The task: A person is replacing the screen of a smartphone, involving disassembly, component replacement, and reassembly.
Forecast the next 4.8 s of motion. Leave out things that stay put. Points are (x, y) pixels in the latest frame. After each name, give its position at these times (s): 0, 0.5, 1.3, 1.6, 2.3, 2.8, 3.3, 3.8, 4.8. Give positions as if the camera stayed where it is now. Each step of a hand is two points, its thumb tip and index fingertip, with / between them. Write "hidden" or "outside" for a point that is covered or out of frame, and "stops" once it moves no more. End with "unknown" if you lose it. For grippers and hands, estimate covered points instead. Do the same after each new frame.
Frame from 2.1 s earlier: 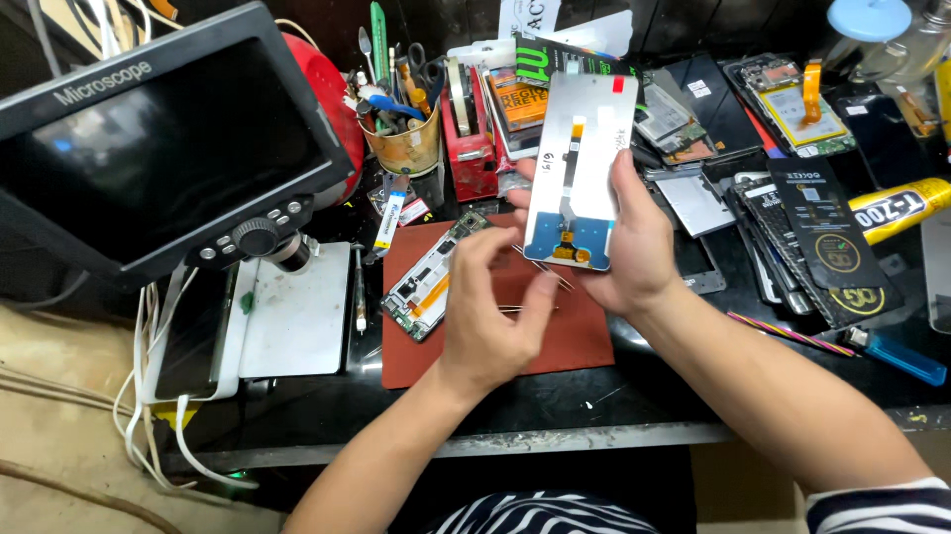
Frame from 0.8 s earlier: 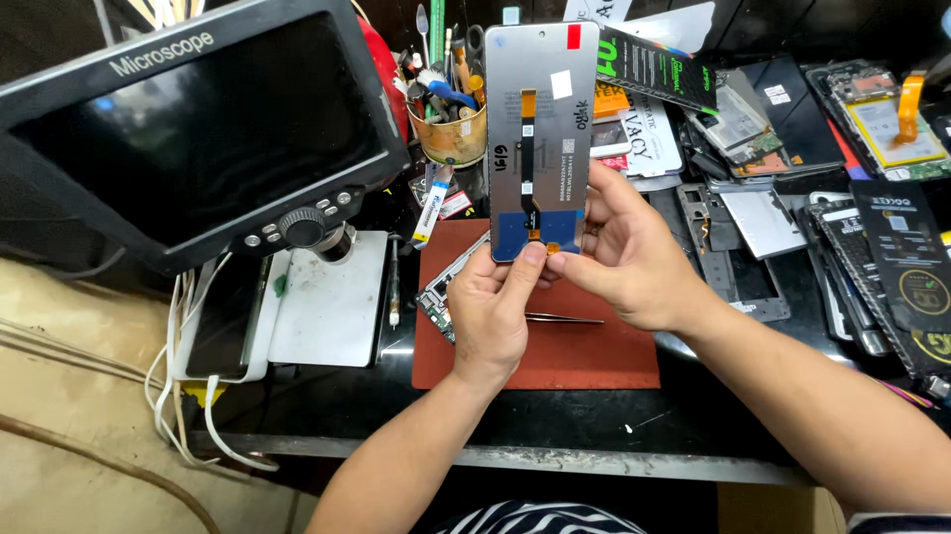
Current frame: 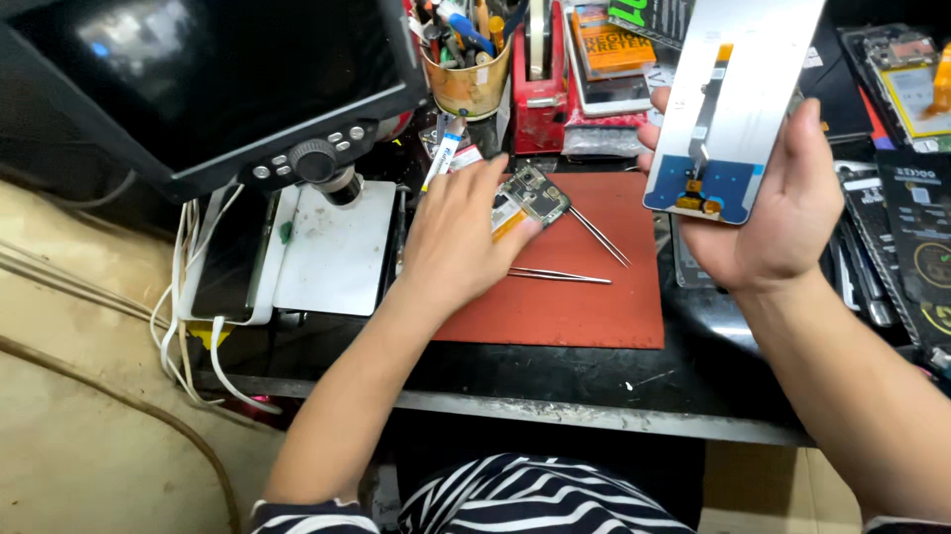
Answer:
replacement phone screen with flex cable: (731, 92) (760, 127) (663, 195) (653, 212) (641, 192) (612, 196) (585, 227) (578, 224) (574, 242)
opened phone chassis with circuit board: (508, 215) (527, 208) (486, 179) (477, 180) (579, 219) (583, 225) (569, 229) (561, 230) (561, 245)
left hand: (532, 216)/(505, 162) (546, 227)/(519, 161) (451, 199)/(459, 110) (441, 204)/(444, 112) (574, 260)/(521, 120) (585, 272)/(549, 142) (584, 284)/(553, 152) (580, 291)/(551, 159) (568, 295)/(561, 164)
right hand: (804, 105)/(697, 61) (820, 154)/(732, 104) (676, 303)/(744, 172) (663, 311)/(728, 185) (647, 283)/(721, 147) (621, 293)/(689, 156) (598, 308)/(640, 181) (592, 306)/(608, 205) (578, 331)/(584, 238)

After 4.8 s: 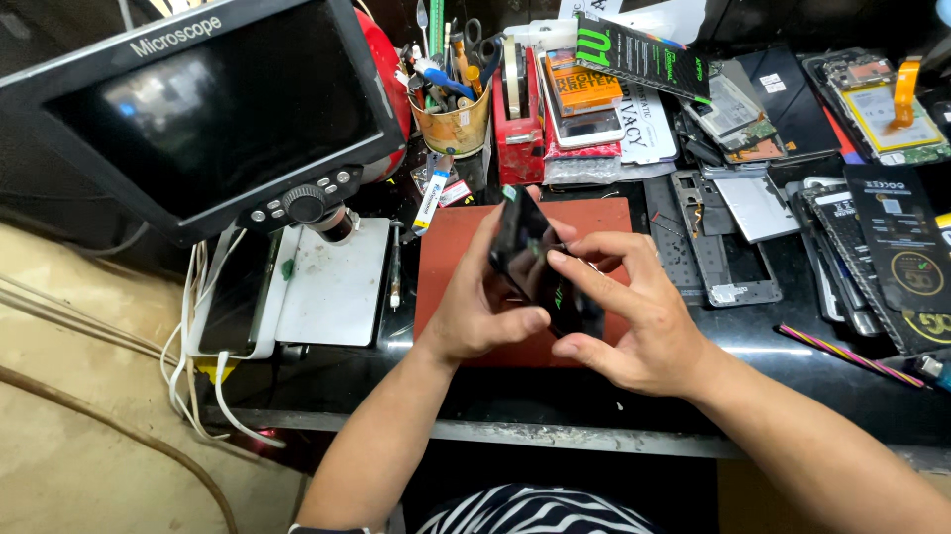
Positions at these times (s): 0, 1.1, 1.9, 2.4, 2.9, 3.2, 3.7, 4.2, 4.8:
replacement phone screen with flex cable: (547, 264) (544, 204) hidden hidden hidden hidden hidden hidden hidden
opened phone chassis with circuit board: (532, 267) (538, 210) (536, 239) (583, 266) (591, 267) (586, 260) (578, 256) stops
left hand: (541, 313)/(532, 194) (460, 204)/(488, 173) (491, 237)/(532, 195) (555, 266)/(584, 223) (565, 266)/(593, 219) (552, 257)/(581, 213) (545, 264)/(573, 226) (542, 269)/(567, 227) (545, 269)/(593, 236)
right hand: (558, 348)/(556, 260) (599, 277)/(589, 259) (584, 270)/(603, 226) (587, 269)/(592, 233) (611, 256)/(614, 253) (596, 270)/(629, 246) (578, 263)/(597, 241) (578, 264)/(587, 239) (581, 266)/(580, 242)

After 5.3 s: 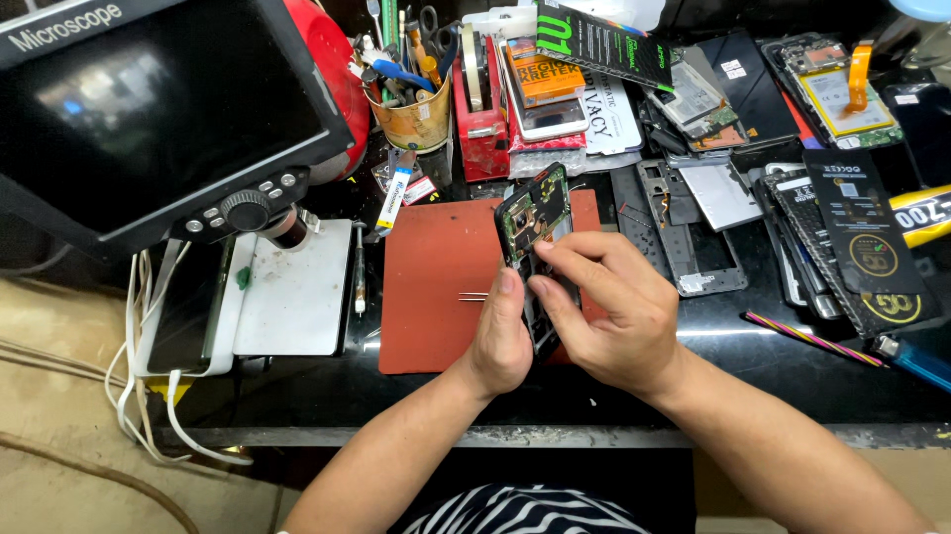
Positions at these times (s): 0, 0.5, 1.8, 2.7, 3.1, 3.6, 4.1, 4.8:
opened phone chassis with circuit board: (536, 260) (539, 263) (511, 255) (522, 254) (518, 255) (517, 254) (513, 254) (503, 249)
left hand: (508, 276)/(545, 228) (520, 274)/(563, 220) (462, 237)/(540, 206) (471, 237)/(561, 219) (463, 235)/(548, 214) (463, 234)/(549, 214) (458, 235)/(543, 213) (449, 235)/(531, 205)
right hand: (539, 272)/(536, 248) (561, 261)/(543, 253) (553, 271)/(548, 251) (532, 292)/(533, 281) (531, 318)/(531, 303) (528, 315)/(530, 305) (526, 312)/(530, 304) (525, 307)/(558, 235)

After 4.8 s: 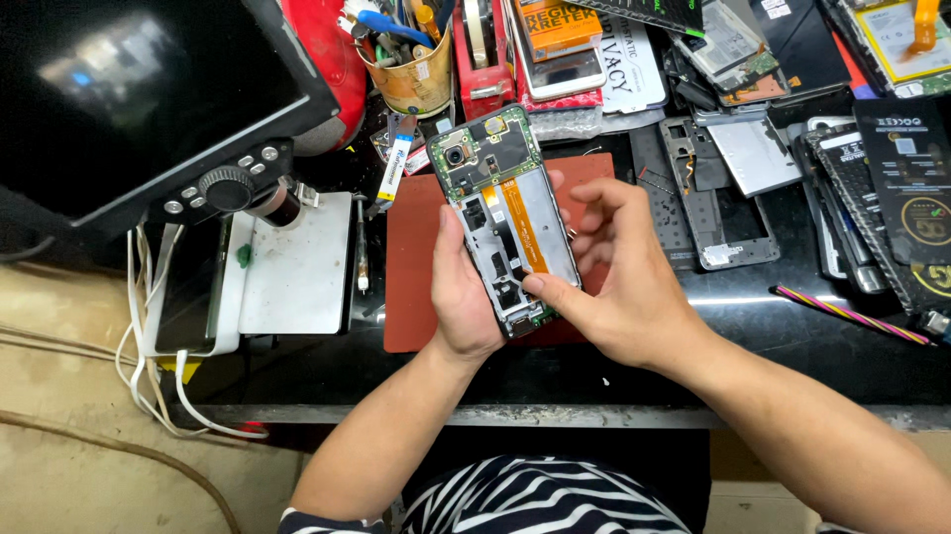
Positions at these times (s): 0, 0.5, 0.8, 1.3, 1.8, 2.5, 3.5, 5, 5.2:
opened phone chassis with circuit board: (507, 221) (531, 197) (539, 186) (536, 182) (538, 184) (529, 197) (514, 215) (508, 220) (509, 220)
left hand: (447, 207)/(538, 171) (505, 227)/(530, 173) (546, 245)/(542, 185) (544, 244)/(537, 184) (550, 244)/(536, 186) (543, 238)/(527, 185) (499, 210)/(490, 180) (487, 204)/(483, 181) (487, 203)/(483, 182)
right hand: (532, 284)/(568, 204) (558, 259)/(577, 183) (568, 250)/(590, 171) (565, 250)/(588, 169) (566, 249)/(590, 165) (560, 252)/(573, 178) (550, 267)/(556, 191) (541, 272)/(550, 196) (541, 272)/(550, 196)

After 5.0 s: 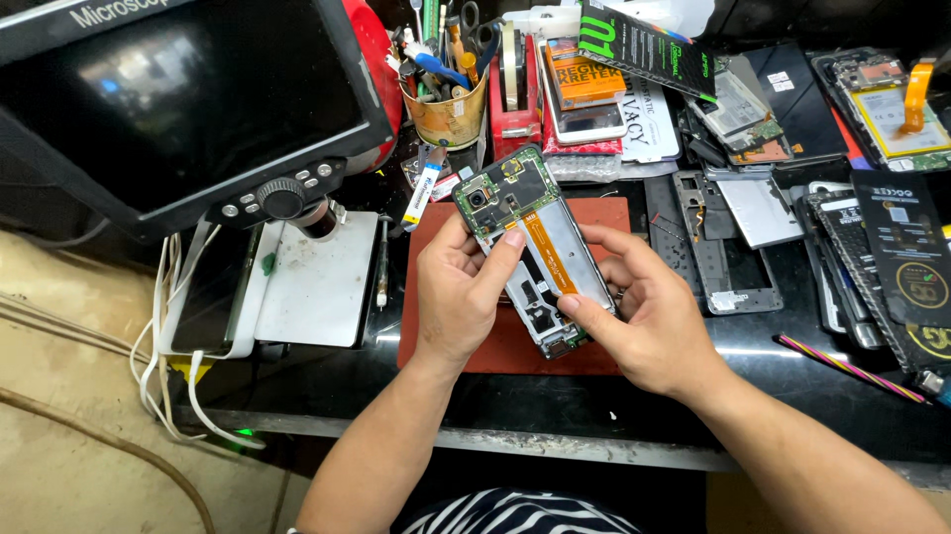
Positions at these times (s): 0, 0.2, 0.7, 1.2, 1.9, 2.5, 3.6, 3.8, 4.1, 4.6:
opened phone chassis with circuit board: (535, 252) (536, 252) (533, 251) (532, 253) (532, 254) (528, 255) (524, 258) (525, 258) (535, 252) (579, 285)
left hand: (518, 235)/(514, 215) (518, 235)/(514, 215) (517, 234)/(515, 214) (514, 233)/(514, 217) (514, 232)/(514, 216) (510, 230)/(511, 215) (503, 239)/(505, 225) (502, 239)/(506, 225) (527, 249)/(521, 214) (577, 286)/(574, 239)
right hand: (563, 303)/(575, 233) (563, 303)/(575, 234) (561, 304)/(573, 235) (559, 307)/(571, 237) (558, 307)/(570, 238) (555, 310)/(567, 239) (553, 310)/(566, 243) (554, 310)/(567, 242) (566, 301)/(581, 232) (588, 261)/(579, 246)

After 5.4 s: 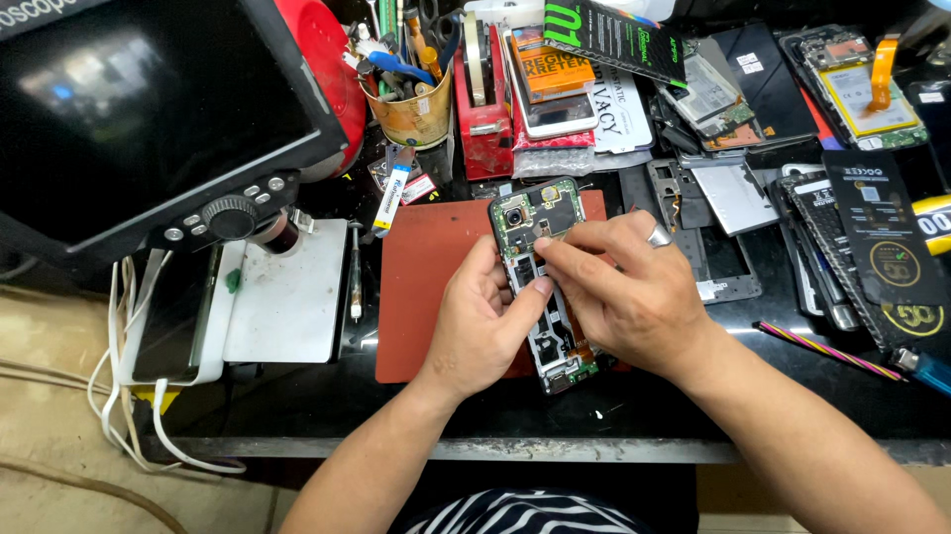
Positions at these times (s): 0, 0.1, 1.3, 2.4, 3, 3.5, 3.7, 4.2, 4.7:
opened phone chassis with circuit board: (551, 285) (550, 285) (556, 293) (539, 298) (543, 305) (545, 290) (546, 290) (521, 257) (516, 237)
left hand: (548, 282)/(542, 242) (548, 283)/(541, 243) (546, 288)/(548, 249) (521, 278)/(527, 272) (531, 288)/(528, 281) (527, 278)/(534, 254) (528, 275)/(535, 251) (503, 245)/(500, 212) (494, 238)/(487, 201)
right hand: (555, 260)/(541, 244) (554, 261)/(539, 245) (576, 277)/(553, 255) (559, 298)/(528, 273) (559, 304)/(538, 285) (578, 268)/(545, 266) (572, 267)/(536, 265) (672, 221)/(645, 204) (715, 207)/(752, 201)

